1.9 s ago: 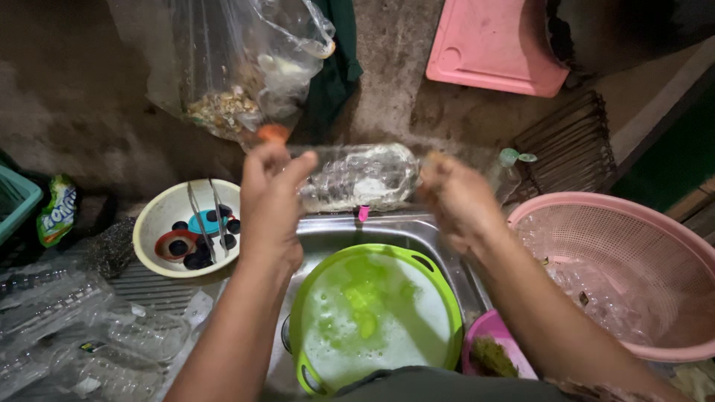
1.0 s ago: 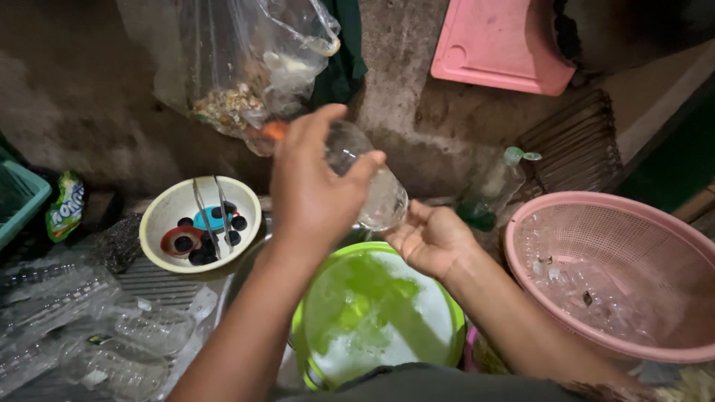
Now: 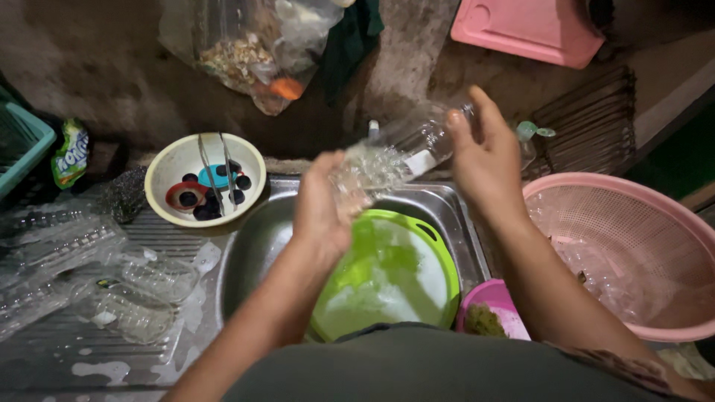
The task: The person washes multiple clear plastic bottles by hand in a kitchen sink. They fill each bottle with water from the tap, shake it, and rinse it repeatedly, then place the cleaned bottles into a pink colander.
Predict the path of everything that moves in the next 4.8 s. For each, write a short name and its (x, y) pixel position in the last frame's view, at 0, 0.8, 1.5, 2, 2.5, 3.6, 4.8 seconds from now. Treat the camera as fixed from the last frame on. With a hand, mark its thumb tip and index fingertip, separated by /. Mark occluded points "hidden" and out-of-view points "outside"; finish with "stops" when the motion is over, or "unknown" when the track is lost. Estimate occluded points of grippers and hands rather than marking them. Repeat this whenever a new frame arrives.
clear plastic bottle: (397, 153) (377, 144) (380, 151) (380, 143) (370, 148) (380, 148) (365, 192)
left hand: (339, 146)/(359, 146) (348, 127)/(303, 100) (320, 149)/(335, 149) (392, 128)/(367, 76) (310, 148)/(325, 149) (397, 122)/(366, 79) (343, 168)/(337, 170)
right hand: (454, 117)/(471, 91) (452, 149)/(438, 146) (444, 117)/(450, 104) (413, 175)/(392, 178) (442, 108)/(440, 91) (410, 193)/(397, 189) (426, 180)/(415, 179)

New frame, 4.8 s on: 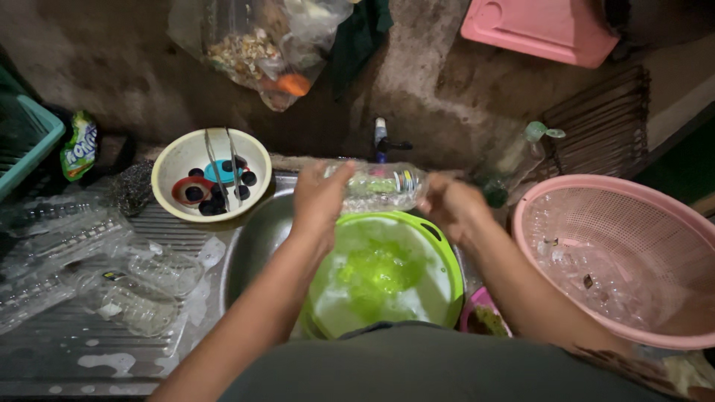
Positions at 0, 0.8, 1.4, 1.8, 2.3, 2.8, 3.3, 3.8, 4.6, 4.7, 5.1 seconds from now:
clear plastic bottle: (372, 188) (371, 178) (383, 176) (387, 170) (361, 192) (375, 173) (381, 170) (372, 196) (391, 185) (387, 179) (366, 180)
left hand: (351, 164)/(345, 165) (329, 185)/(360, 194) (338, 168)/(341, 170) (402, 155)/(369, 112) (331, 210)/(358, 208) (332, 151)/(328, 149) (372, 136)/(351, 116) (351, 210)/(378, 212) (403, 164)/(384, 136) (382, 147)/(364, 129) (326, 194)/(353, 191)
right hand: (433, 177)/(422, 176) (412, 132)/(419, 122) (439, 149)/(433, 149) (411, 199)/(397, 197) (388, 137)/(393, 126) (436, 155)/(426, 149) (419, 179)/(403, 176) (389, 135)/(398, 123) (409, 209)/(394, 206) (418, 196)/(405, 196) (403, 124)/(410, 116)

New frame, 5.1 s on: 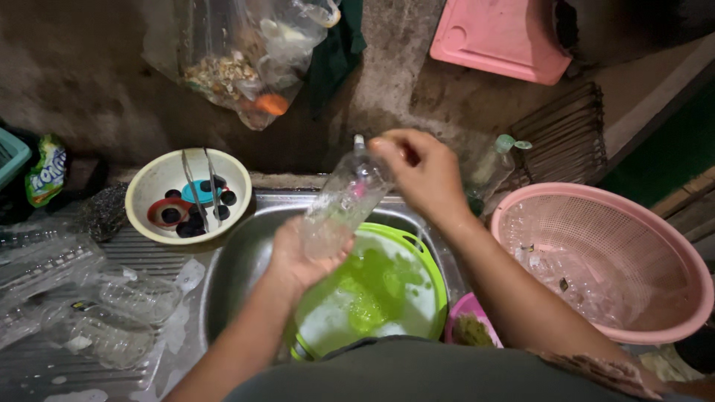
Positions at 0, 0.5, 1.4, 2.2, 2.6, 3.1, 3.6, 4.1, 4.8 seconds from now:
clear plastic bottle: (345, 202) (368, 213) (379, 191) (370, 192) (378, 197) (351, 202) (357, 180) (357, 183) (347, 235)
left hand: (307, 216)/(334, 212) (339, 216)/(370, 230) (382, 191)/(344, 149) (321, 173)/(333, 178) (387, 179)/(360, 147) (332, 217)/(368, 222) (325, 161)/(312, 150) (379, 190)/(344, 136) (355, 249)/(354, 255)
right hand: (377, 148)/(384, 139) (389, 150)/(394, 137) (414, 203)/(402, 197) (426, 174)/(419, 171) (401, 219)/(390, 217) (371, 152)/(381, 123) (405, 177)/(398, 178) (383, 212)/(374, 218) (386, 177)/(397, 171)

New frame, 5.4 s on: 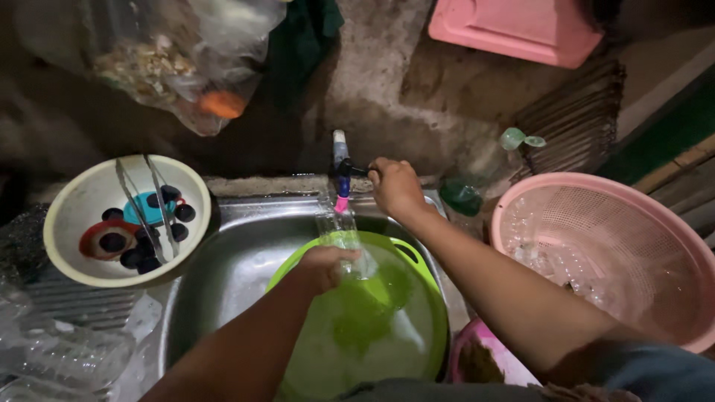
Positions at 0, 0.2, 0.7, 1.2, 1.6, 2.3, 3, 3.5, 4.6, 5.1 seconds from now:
clear plastic bottle: (343, 238) (345, 240) (335, 232) (345, 246) (338, 251) (340, 249) (339, 251) (342, 254) (331, 255) (364, 213)
left hand: (357, 253)/(356, 256) (356, 263)/(349, 264) (346, 232)/(347, 236) (353, 289)/(343, 271) (344, 295)/(322, 268) (348, 287)/(325, 259) (347, 288)/(323, 260) (347, 291)/(325, 262) (294, 278)/(290, 257) (380, 226)/(335, 170)
right hand: (370, 174)/(372, 169) (372, 173)/(375, 170) (371, 174)/(373, 172) (370, 173)/(374, 172) (371, 174)/(374, 173) (372, 174)/(374, 172) (371, 174)/(374, 173) (373, 173)/(374, 167) (367, 188)/(372, 159) (383, 247)/(366, 237)

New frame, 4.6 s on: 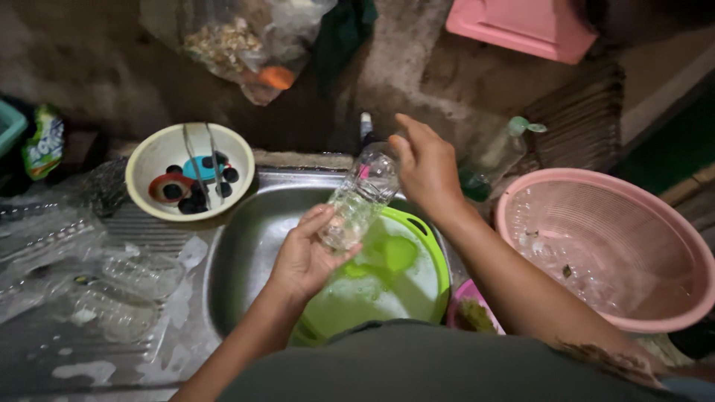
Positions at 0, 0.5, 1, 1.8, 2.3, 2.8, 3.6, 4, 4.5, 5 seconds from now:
clear plastic bottle: (361, 198) (391, 168) (374, 183) (364, 163) (376, 172) (362, 195) (385, 164) (366, 169) (368, 179) (382, 176)
left hand: (329, 213)/(325, 202) (407, 161)/(375, 112) (322, 175)/(344, 182) (363, 143)/(324, 105) (327, 159)/(330, 153) (325, 201)/(351, 203) (387, 154)/(363, 110) (317, 182)/(347, 181) (317, 162)/(344, 167) (392, 165)/(367, 121)
right hand: (396, 141)/(402, 118) (403, 209)/(389, 201) (433, 142)/(440, 123) (412, 179)/(393, 179) (443, 144)/(435, 139) (396, 136)/(400, 106) (422, 177)/(401, 170) (422, 113)/(425, 81) (435, 133)/(433, 121) (406, 203)/(391, 198)

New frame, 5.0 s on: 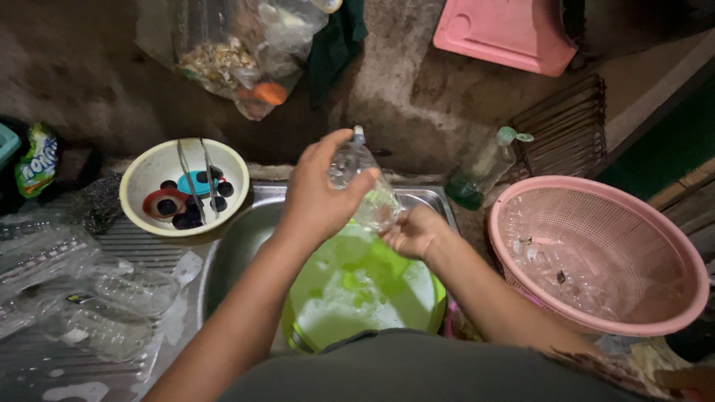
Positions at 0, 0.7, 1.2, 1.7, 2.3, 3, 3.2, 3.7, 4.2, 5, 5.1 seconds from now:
clear plastic bottle: (365, 185) (347, 210) (351, 180) (355, 174) (343, 209) (363, 180) (366, 178) (347, 189) (350, 184) stops
left hand: (371, 174)/(346, 133) (329, 226)/(358, 223) (318, 160)/(300, 146) (312, 152)/(304, 142) (325, 224)/(351, 223) (375, 168)/(344, 125) (369, 171)/(341, 129) (313, 198)/(341, 197) (303, 181)/(325, 187) (318, 163)/(315, 161) (306, 177)/(323, 187)
right hand: (393, 211)/(378, 207) (363, 145)/(361, 120) (406, 174)/(389, 175) (409, 167)/(403, 164) (361, 148)/(361, 121) (389, 207)/(371, 201) (397, 199)/(379, 193) (387, 126)/(385, 106) (403, 132)/(405, 117) (413, 147)/(408, 139) (405, 132)/(405, 116)

